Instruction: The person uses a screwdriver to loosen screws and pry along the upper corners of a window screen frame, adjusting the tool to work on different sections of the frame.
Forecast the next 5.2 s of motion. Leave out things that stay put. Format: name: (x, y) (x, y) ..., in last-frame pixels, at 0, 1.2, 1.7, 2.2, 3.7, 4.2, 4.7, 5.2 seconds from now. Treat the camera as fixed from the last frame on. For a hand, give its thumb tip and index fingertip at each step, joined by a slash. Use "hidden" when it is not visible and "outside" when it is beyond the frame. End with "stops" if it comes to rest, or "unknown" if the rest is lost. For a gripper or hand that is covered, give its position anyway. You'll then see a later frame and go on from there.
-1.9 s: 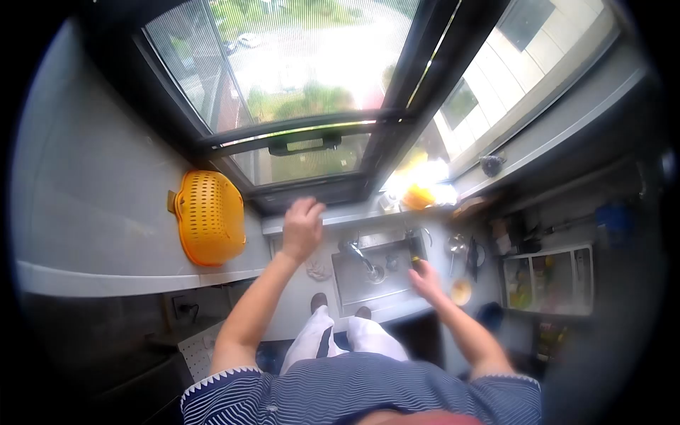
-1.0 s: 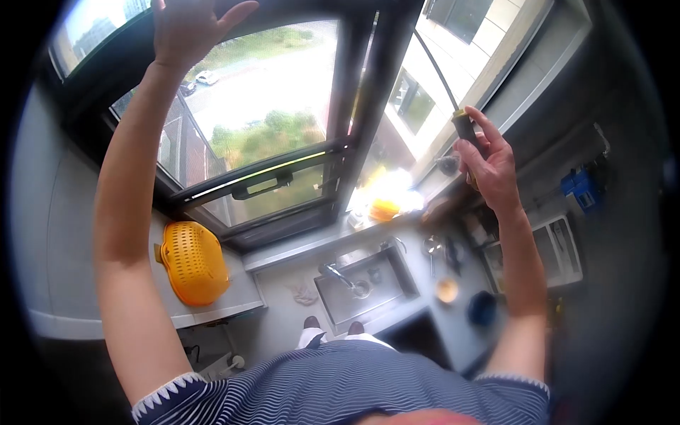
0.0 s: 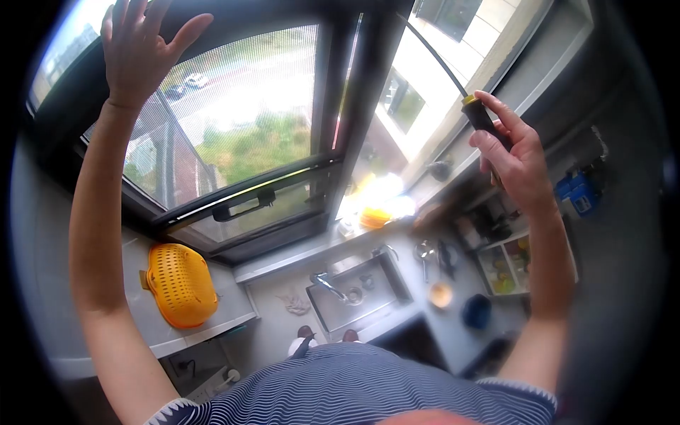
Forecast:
black and yellow screwdriver: (471, 104) (491, 63) (472, 86) (476, 81) (467, 88) (487, 77) (481, 78) (478, 83)
left hand: (205, 18)/outside (204, 15)/outside (203, 16)/outside (206, 13)/outside (207, 13)/outside (456, 67)/(464, 55) (416, 39)/(434, 2) (295, 16)/outside
right hand: (478, 134)/(476, 97) (505, 87)/(508, 99) (476, 104)/(475, 114) (470, 92)/(485, 112) (460, 99)/(463, 113) (481, 81)/(484, 95) (515, 110)/(502, 73) (498, 124)/(491, 83)

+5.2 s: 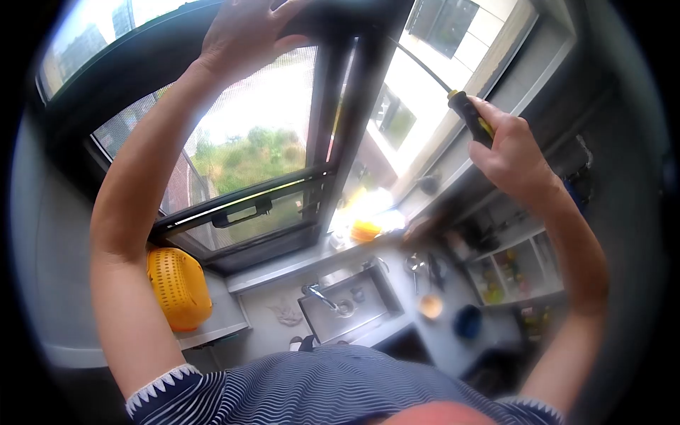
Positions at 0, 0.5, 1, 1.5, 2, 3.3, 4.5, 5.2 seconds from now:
black and yellow screwdriver: (457, 100) (456, 99) (457, 90) (473, 114) (460, 104) (460, 102) (461, 79) (465, 86)
right hand: (474, 135)/(468, 99) (469, 139)/(463, 115) (484, 128)/(480, 99) (487, 154)/(485, 122) (473, 140)/(471, 110) (473, 138)/(472, 109) (485, 117)/(486, 89) (470, 121)/(475, 113)

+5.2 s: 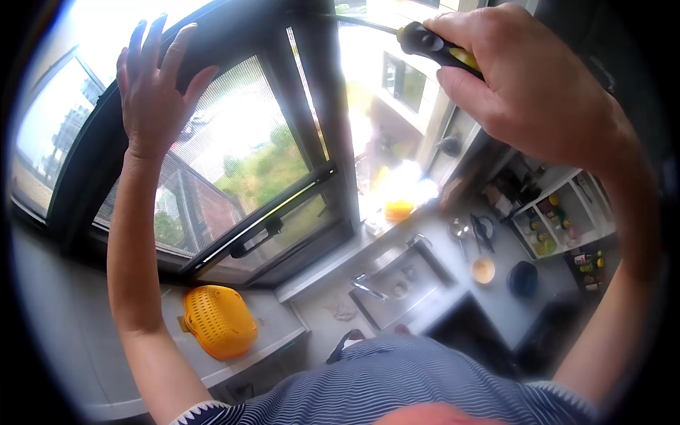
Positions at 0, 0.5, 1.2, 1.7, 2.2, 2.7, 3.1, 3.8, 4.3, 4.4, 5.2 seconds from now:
black and yellow screwdriver: (410, 37) (413, 55) (415, 50) (414, 60) (411, 37) (416, 50) (394, 58) (410, 53) (440, 67) (438, 69) (414, 40)
right hand: (433, 88)/(443, 69) (441, 85)/(431, 73) (441, 92)/(433, 69) (446, 75)/(431, 78) (476, 79)/(454, 29) (471, 92)/(449, 46) (439, 113)/(444, 115) (437, 80)/(444, 69) (469, 87)/(458, 92) (468, 92)/(456, 90) (446, 63)/(432, 34)

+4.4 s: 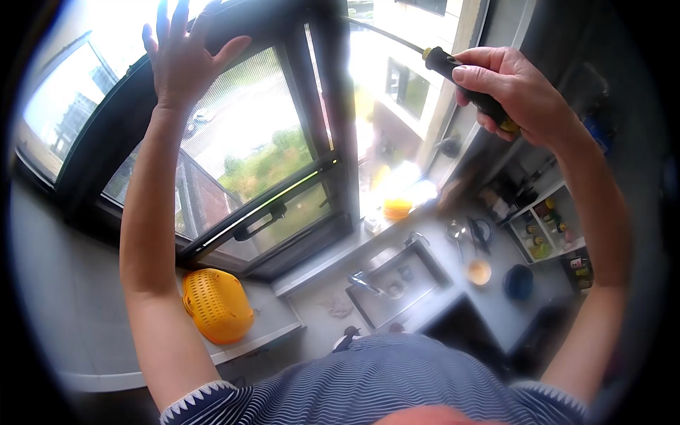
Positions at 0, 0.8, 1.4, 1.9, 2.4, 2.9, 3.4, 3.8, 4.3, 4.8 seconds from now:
black and yellow screwdriver: (432, 57) (413, 33) (417, 36) (408, 39) (411, 52) (439, 34) (417, 31) (408, 25) stops
right hand: (456, 74)/(448, 76) (438, 52)/(428, 30) (439, 38)/(438, 42) (408, 46)/(416, 32) (425, 50)/(421, 69) (471, 66)/(452, 27) (464, 64)/(444, 36) (458, 60)/(435, 30) (452, 40)/(427, 34) (450, 42)/(416, 11)

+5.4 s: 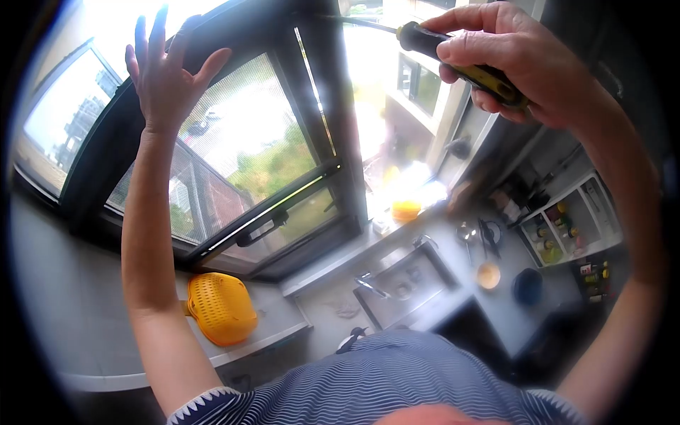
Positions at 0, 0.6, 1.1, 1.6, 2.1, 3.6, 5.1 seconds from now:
black and yellow screwdriver: (408, 35) (404, 32) (407, 14) (402, 26) (399, 12) (424, 27) (419, 60)
right hand: (443, 52)/(432, 52) (442, 52)/(424, 34) (458, 46)/(414, 19) (449, 43)/(406, 13) (453, 37)/(411, 8) (458, 44)/(432, 10) (465, 113)/(462, 78)

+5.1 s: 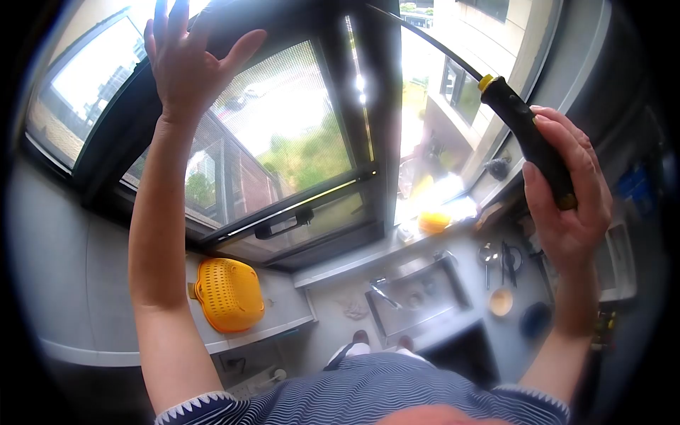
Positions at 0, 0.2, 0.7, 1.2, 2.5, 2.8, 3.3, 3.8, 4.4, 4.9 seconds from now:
black and yellow screwdriver: (491, 88) (487, 89) (491, 67) (464, 66) (474, 68) (481, 68) (486, 44) (482, 60) (479, 52) (509, 68)
right hand: (530, 163)/(539, 125) (530, 159)/(535, 118) (546, 125)/(534, 78) (524, 140)/(494, 70) (556, 116)/(497, 72) (555, 116)/(508, 73) (535, 86)/(511, 33) (521, 114)/(498, 55) (523, 72)/(512, 83) (532, 116)/(517, 56)

